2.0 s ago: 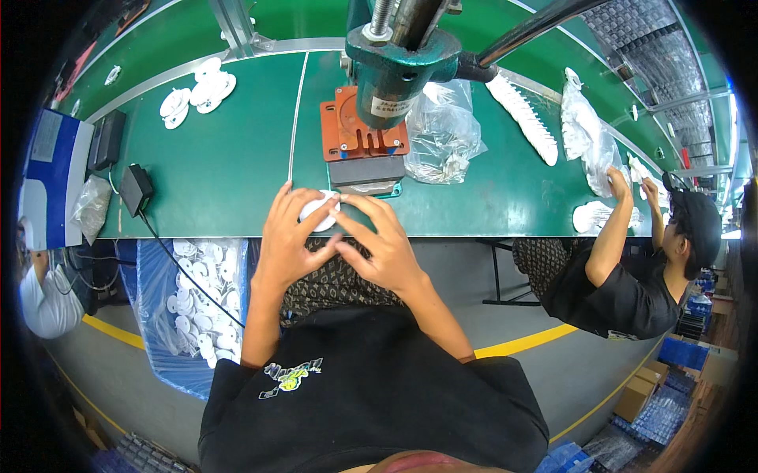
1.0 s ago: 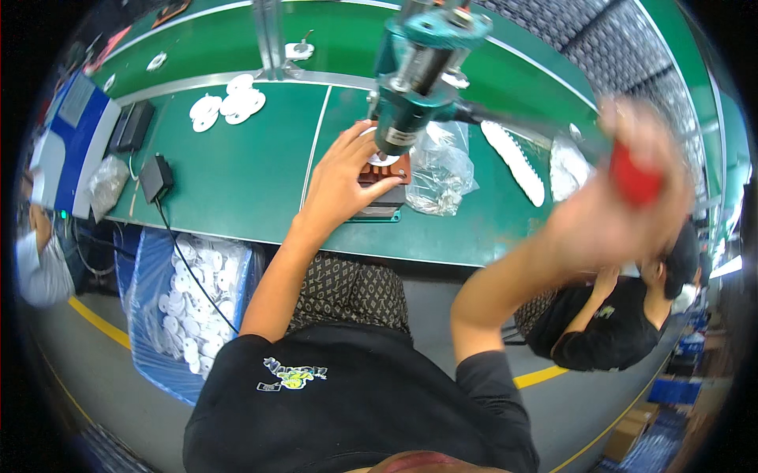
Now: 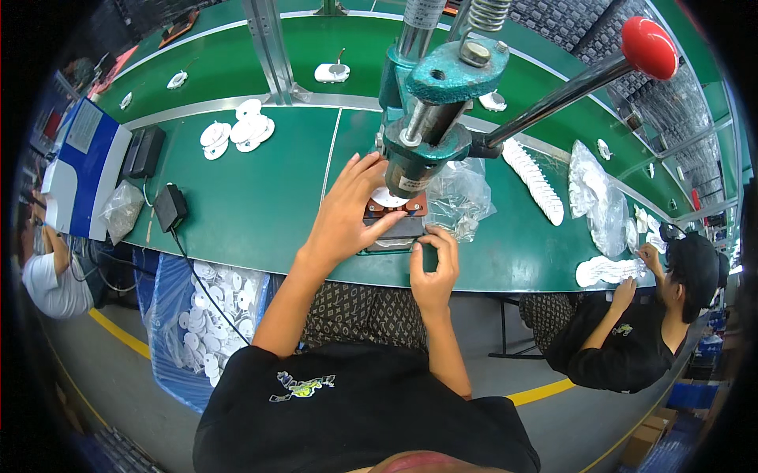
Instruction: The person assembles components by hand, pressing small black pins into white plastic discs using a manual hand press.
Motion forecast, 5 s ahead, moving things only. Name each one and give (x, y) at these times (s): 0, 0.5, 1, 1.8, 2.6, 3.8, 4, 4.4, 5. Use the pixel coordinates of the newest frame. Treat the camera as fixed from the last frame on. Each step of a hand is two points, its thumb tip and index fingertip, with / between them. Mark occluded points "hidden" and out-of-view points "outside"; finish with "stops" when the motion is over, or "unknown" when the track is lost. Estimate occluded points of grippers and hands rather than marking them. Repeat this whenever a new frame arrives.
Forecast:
white plastic disc: (388, 195) (404, 265) (566, 231) (559, 218) hidden hidden hidden hidden hidden
white plastic disc: hidden hidden hidden hidden (248, 161) (390, 273) (390, 272) (389, 277) (378, 287)
pile of white plastic discs: (238, 130) (238, 130) (229, 129) (271, 178) (266, 184) stops
left hand: (399, 214)/(388, 172) (394, 275)/(398, 258) (234, 113)/(225, 98) (262, 170)/(262, 148) (247, 168)/(251, 152) (394, 273)/(388, 245) (396, 272)/(390, 244) (395, 276)/(392, 249) (375, 267)/(380, 246)
right hand: (416, 247)/(423, 239) (381, 275)/(406, 255) (557, 240)/(561, 230) (549, 225)/(567, 207) (442, 204)/(448, 195) (431, 269)/(437, 260) (426, 279)/(435, 272) (415, 278)/(423, 271) (392, 289)/(388, 266)

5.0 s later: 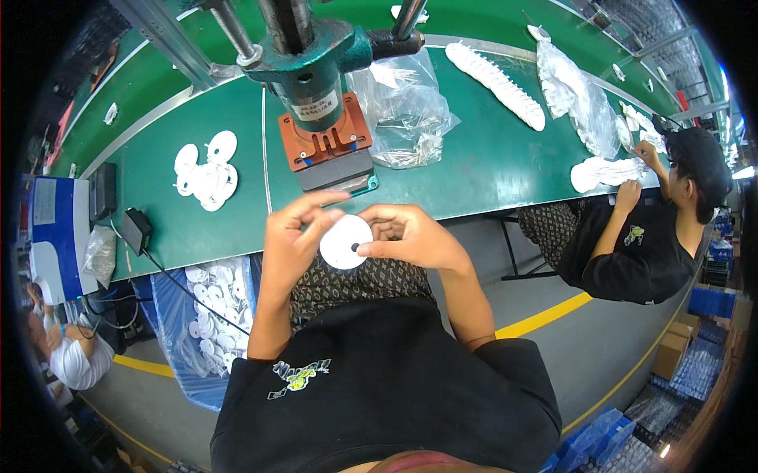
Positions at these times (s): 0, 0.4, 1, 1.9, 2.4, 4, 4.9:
white plastic disc: (346, 241) (322, 150) (320, 128) (351, 208) (546, 130) hidden hidden
white plastic disc: hidden hidden hidden hidden (205, 180) (308, 225) (320, 227)
press lever with red knob: (410, 17) (410, 17) outside outside stops
small metal pin: hidden hidden hidden hidden hidden (391, 124) (346, 199)
left hand: (336, 221)/(337, 196) (325, 176)/(321, 156) (337, 149)/(312, 107) (332, 228)/(349, 209) (204, 187)/(192, 175) (302, 222)/(298, 198) (336, 239)/(310, 209)
right hand: (360, 240)/(352, 216) (374, 163)/(363, 150) unknown

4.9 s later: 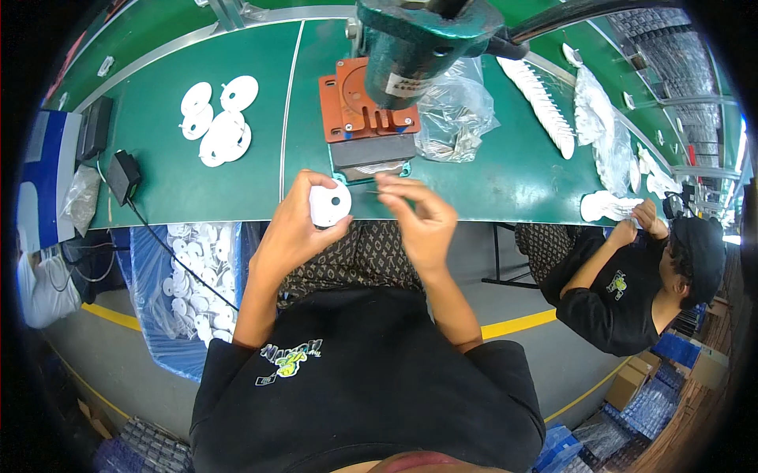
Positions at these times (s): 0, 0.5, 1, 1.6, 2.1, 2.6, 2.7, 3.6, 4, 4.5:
white plastic disc: (329, 203) (328, 204) (329, 200) (325, 176) (374, 98) (390, 90) (385, 92) (546, 168) (560, 148) hidden
white plastic disc: hidden hidden hidden hidden hidden hidden hidden hidden (225, 98) (278, 122)
press lever with red knob: (574, 13) (574, 13) (574, 13) (574, 13) (574, 13) (575, 159) (539, 167) outside stops
small metal pin: (366, 180) (355, 197) (350, 195) hidden hidden hidden hidden hidden hidden hidden
left hand: (345, 219)/(322, 182) (345, 222)/(327, 184) (346, 220)/(327, 181) (315, 198)/(320, 182) (383, 136)/(370, 96) (392, 126)/(385, 75) (385, 127)/(388, 73) (257, 142)/(255, 121) (234, 104)/(217, 96) (255, 120)/(259, 115)
right hand: (389, 193)/(392, 187) (364, 197)/(369, 190) (358, 197)/(364, 189) (402, 187)/(399, 174) (512, 108)/(593, 86) (629, 344)/(585, 323) (561, 333)/(519, 307) (523, 181)/(557, 166) (548, 156)/(566, 142) (429, 114)/(429, 111)

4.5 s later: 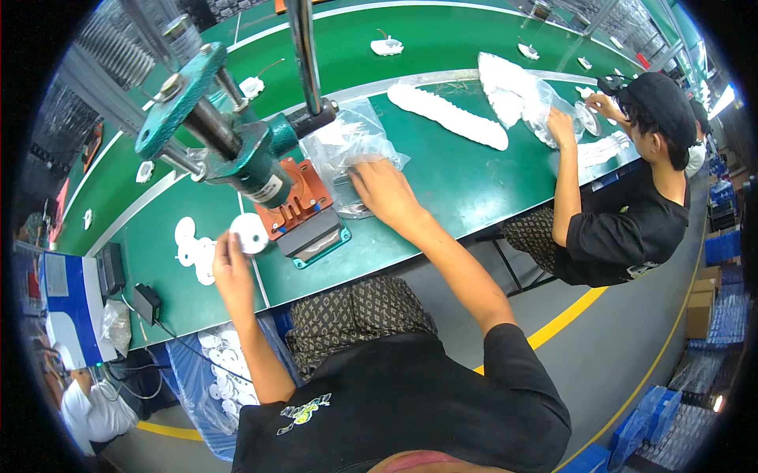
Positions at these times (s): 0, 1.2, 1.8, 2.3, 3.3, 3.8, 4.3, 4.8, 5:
white plastic disc: (249, 233) (281, 270) (281, 273) (288, 199) (294, 190) (312, 268) (521, 149) (504, 142) (504, 142)
white plastic disc: hidden hidden hidden hidden hidden (174, 239) (187, 227) stops
press lever with red knob: (304, 53) (304, 53) (304, 53) (304, 53) (408, 173) (315, 60) stops
left hand: (230, 237)/(233, 232) (302, 286)/(273, 254) (300, 289)/(270, 250) (316, 219)/(290, 187) (313, 210)/(293, 176) (324, 287)/(322, 259) (187, 226)/(175, 218) (195, 220)/(179, 223) (194, 220)/(183, 209)
right hand: (356, 180)/(355, 178) (308, 276)/(305, 268) (344, 282)/(342, 259) (363, 256)/(360, 243) (532, 299)/(482, 279) (325, 287)/(331, 269) (510, 158)/(522, 148) (480, 161)/(488, 152) (351, 181)/(348, 170)

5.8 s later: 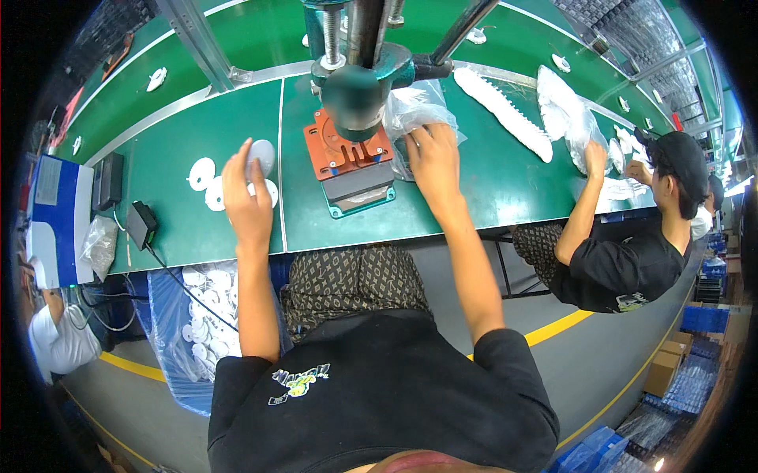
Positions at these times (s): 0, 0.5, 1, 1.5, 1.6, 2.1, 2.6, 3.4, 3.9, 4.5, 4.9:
white plastic disc: (258, 160) (311, 219) (313, 219) (314, 219) (314, 219) (310, 216) (352, 191) (352, 131) (345, 163) (560, 164) (550, 156)
press lever with red knob: (464, 28) (464, 28) (464, 28) (464, 28) (464, 28) (464, 28) (464, 28) (523, 123) outside stops
small metal pin: hidden (384, 197) (334, 229) (332, 226) (332, 226) hidden hidden hidden hidden hidden hidden
left hand: (253, 165)/(248, 144) (307, 219)/(299, 205) (311, 219)/(304, 202) (311, 217)/(303, 202) (311, 217)/(304, 202) (309, 220)/(301, 201) (346, 220)/(353, 197) (365, 160)/(343, 116) (363, 183)/(349, 148) (284, 203)/(263, 178) (267, 195)/(256, 182)
right hand: (412, 138)/(411, 124) (388, 208)/(387, 186) (341, 232)/(344, 223) (340, 228)/(343, 218) (340, 228)/(343, 218) (326, 247)/(323, 227) (413, 213)/(412, 201) (661, 292)/(588, 262) (534, 161)/(543, 108) (538, 176)/(561, 167) (537, 164)/(549, 151)

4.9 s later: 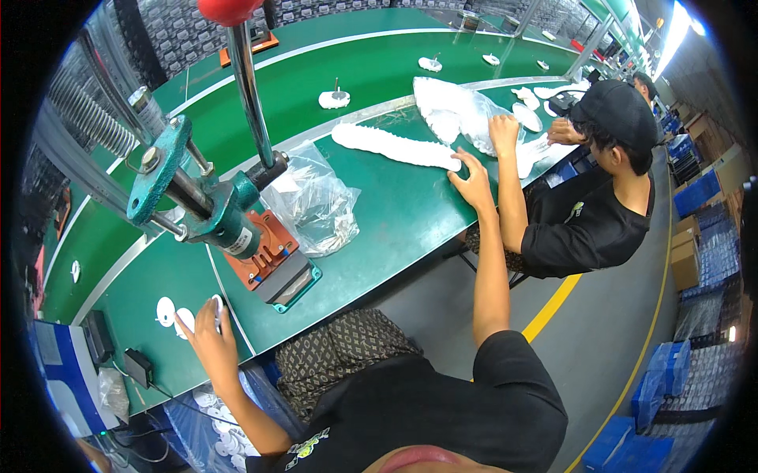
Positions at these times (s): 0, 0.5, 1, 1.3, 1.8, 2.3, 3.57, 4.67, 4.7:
white plastic disc: (218, 311) (251, 313) (263, 316) (264, 325) (267, 321) (266, 322) (256, 243) (325, 320) (329, 318)
press lever with red knob: (249, 83) (249, 83) (249, 83) (249, 83) (249, 83) (249, 83) (293, 97) (274, 110) (274, 110)
small metal pin: hidden hidden hidden (321, 257) (278, 324) (276, 326) hidden hidden hidden
left hand: (224, 313)/(213, 305) (235, 312)/(236, 302) (275, 334)/(259, 310) (279, 341)/(261, 322) (285, 333)/(266, 319) (284, 335)/(266, 320) (277, 250)/(245, 231) (332, 337)/(321, 317) (335, 336)/(323, 316)
right hand: (450, 173)/(455, 155) (314, 215)/(312, 204) (333, 224)/(331, 212) (337, 259)/(326, 244) (288, 320)/(287, 314) (283, 325)/(283, 318) outside (328, 326)/(332, 306) (332, 326)/(334, 303)

